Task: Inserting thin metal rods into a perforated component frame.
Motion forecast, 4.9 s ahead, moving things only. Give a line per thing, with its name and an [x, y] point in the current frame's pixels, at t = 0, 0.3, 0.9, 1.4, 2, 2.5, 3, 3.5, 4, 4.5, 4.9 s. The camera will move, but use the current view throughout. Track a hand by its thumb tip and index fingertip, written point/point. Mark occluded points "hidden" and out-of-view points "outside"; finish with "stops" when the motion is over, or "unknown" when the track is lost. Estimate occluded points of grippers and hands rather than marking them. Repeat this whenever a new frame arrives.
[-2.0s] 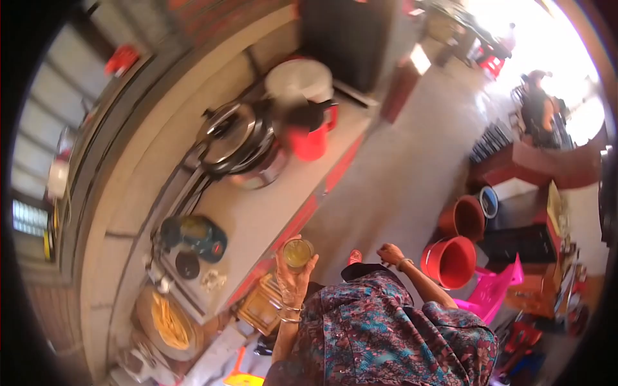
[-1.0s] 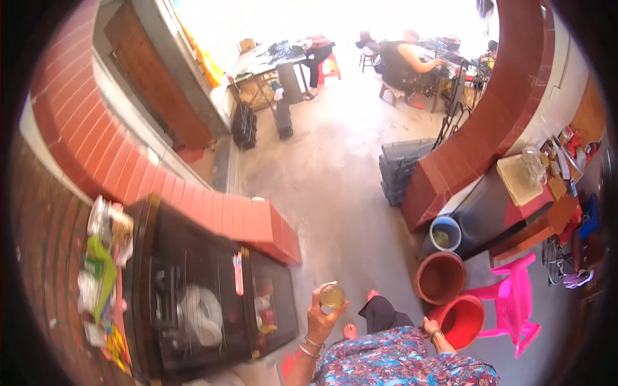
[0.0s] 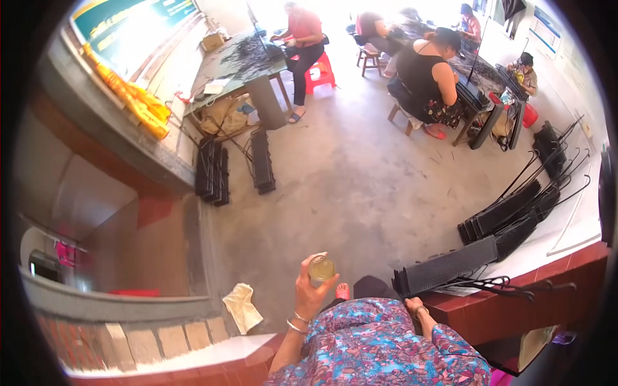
small glass cup of yellow tea: [322, 269] [332, 165] [338, 67] [342, 36] [340, 20] [333, 10] [320, 8] [306, 5] [295, 7] [277, 11] [259, 19]
left hand: [339, 276]/[320, 257] [346, 179]/[332, 162] [349, 77]/[340, 68] [348, 44]/[341, 38] [346, 26]/[340, 23] [338, 14]/[332, 12] [325, 11]/[319, 11] [310, 7]/[305, 6] [299, 8]/[294, 9] [280, 11]/[276, 13] [262, 19]/[258, 21]
right hand: [404, 300]/[405, 306] [412, 278]/[416, 288] [385, 122]/[383, 132] [392, 144]/[394, 152] [375, 68]/[373, 73] [359, 50]/[359, 54] [340, 38]/[341, 42] [339, 29]/[340, 32] [339, 27]/[340, 29] [315, 25]/[317, 26] [308, 24]/[309, 25]

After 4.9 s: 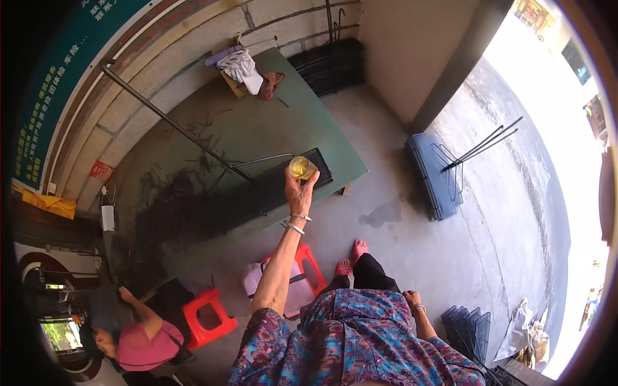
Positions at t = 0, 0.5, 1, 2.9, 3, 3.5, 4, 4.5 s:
small glass cup of yellow tea: [300, 169] [282, 130] [278, 129] [282, 121] stops
left hand: [317, 172]/[300, 163] [293, 132]/[277, 131] [289, 132]/[276, 132] [200, 232]/[200, 236] [200, 233]/[199, 236] [204, 228]/[210, 227] [212, 241]/[217, 237] [216, 238]/[219, 235]
right hand: [404, 291]/[402, 293] [400, 227]/[399, 231] [386, 229]/[385, 234] [334, 158]/[338, 162] [333, 157]/[338, 161] [337, 143]/[345, 146] [347, 138]/[354, 136] [345, 132]/[358, 143]

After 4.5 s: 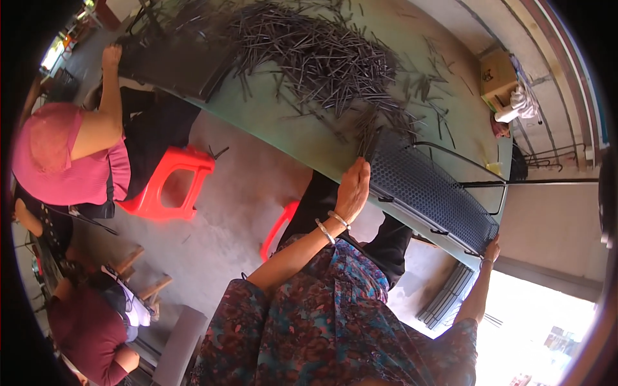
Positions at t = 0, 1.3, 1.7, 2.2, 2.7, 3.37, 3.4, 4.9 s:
left hand: [366, 166]/[363, 165] [355, 157]/[351, 149] [327, 130]/[319, 128] [330, 102]/[330, 106] [350, 102]/[349, 103] [361, 98]/[360, 100] [357, 98]/[356, 100] [377, 52]/[393, 69]
right hand: [497, 231]/[486, 241] [487, 227]/[488, 230] [393, 110]/[399, 98] [367, 66]/[382, 54] [377, 89]/[383, 83] [369, 61]/[369, 64] [366, 61]/[366, 66] [379, 67]/[390, 68]

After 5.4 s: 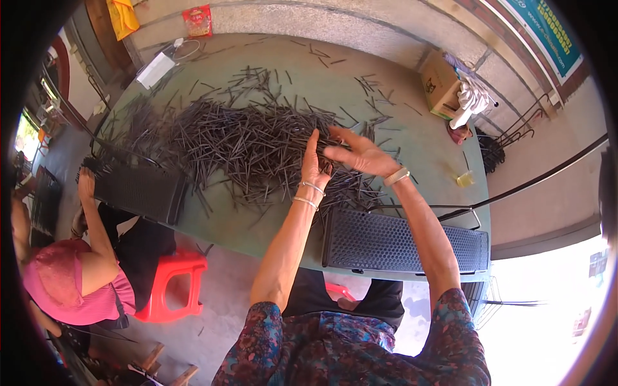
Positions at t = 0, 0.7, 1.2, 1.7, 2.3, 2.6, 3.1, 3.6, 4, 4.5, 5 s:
bundle of thin dark rods: [328, 150] [349, 147] [344, 141] [335, 145] [325, 153] [339, 161] [322, 171] [319, 157] [322, 161] [333, 161] [330, 158]
left hand: [323, 129]/[336, 134] [324, 120]/[344, 122] [319, 117]/[341, 116] [316, 119]/[329, 120] [316, 127]/[320, 130] [335, 135]/[341, 145] [322, 149]/[326, 151] [330, 177]/[316, 157] [331, 174]/[316, 152] [334, 179]/[325, 163] [332, 180]/[322, 157]
right hand: [338, 150]/[341, 129] [361, 135]/[350, 146] [345, 148]/[343, 155] [344, 156]/[347, 165] [392, 145]/[395, 151] [346, 150]/[353, 150] [329, 167]/[339, 155] [299, 166]/[338, 136] [315, 145]/[327, 134] [326, 136]/[332, 139] [339, 128]/[333, 135]

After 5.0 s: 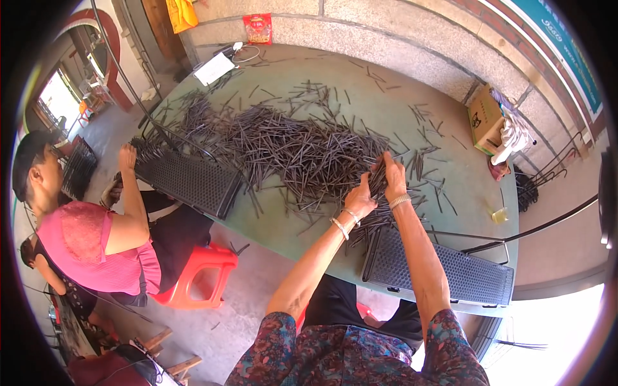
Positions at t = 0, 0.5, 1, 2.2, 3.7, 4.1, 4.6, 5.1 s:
bundle of thin dark rods: [377, 179] [362, 189] [359, 175] [329, 186] [350, 215] [341, 212] [359, 214] [373, 197]
left hand: [377, 201]/[369, 178] [368, 179]/[373, 181] [370, 190]/[362, 185] [344, 190]/[339, 190] [361, 215]/[355, 212] [351, 203]/[349, 203] [361, 192]/[363, 196] [373, 173]/[383, 178]
right hand: [389, 152]/[382, 158] [396, 141]/[385, 153] [382, 152]/[371, 155] [364, 219]/[350, 211] [385, 188]/[395, 184] [380, 213]/[395, 194] [395, 196]/[399, 192] [380, 182]/[380, 183]

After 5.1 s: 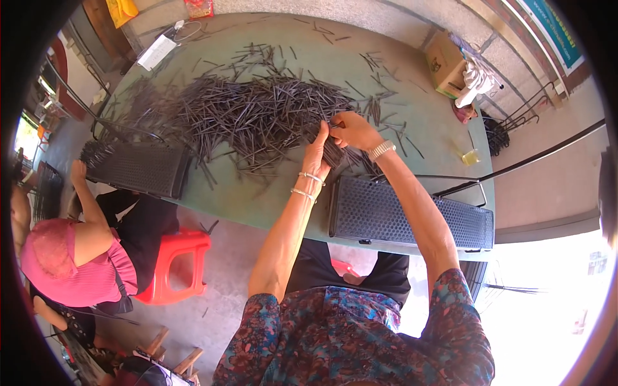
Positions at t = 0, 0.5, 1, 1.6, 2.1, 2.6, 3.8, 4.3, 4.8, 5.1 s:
bundle of thin dark rods: [328, 148] [307, 160] [310, 171] [308, 175] [298, 191] [321, 211] [339, 212] [342, 228] [347, 235] [349, 235]
left hand: [324, 123]/[337, 127] [324, 161]/[311, 154] [325, 171]/[315, 165] [320, 177]/[312, 173] [306, 177]/[305, 175] [330, 200]/[329, 195] [343, 194]/[345, 196] [353, 221]/[353, 215] [362, 234]/[361, 226] [364, 236]/[362, 228]
right hand: [334, 131]/[334, 133] [307, 138]/[305, 140] [311, 150]/[313, 148] [377, 157]/[381, 153] [366, 171]/[367, 170] [353, 175]/[358, 171] [370, 221]/[375, 219] [383, 175]/[386, 176] [358, 169]/[364, 168] [356, 171]/[361, 164]

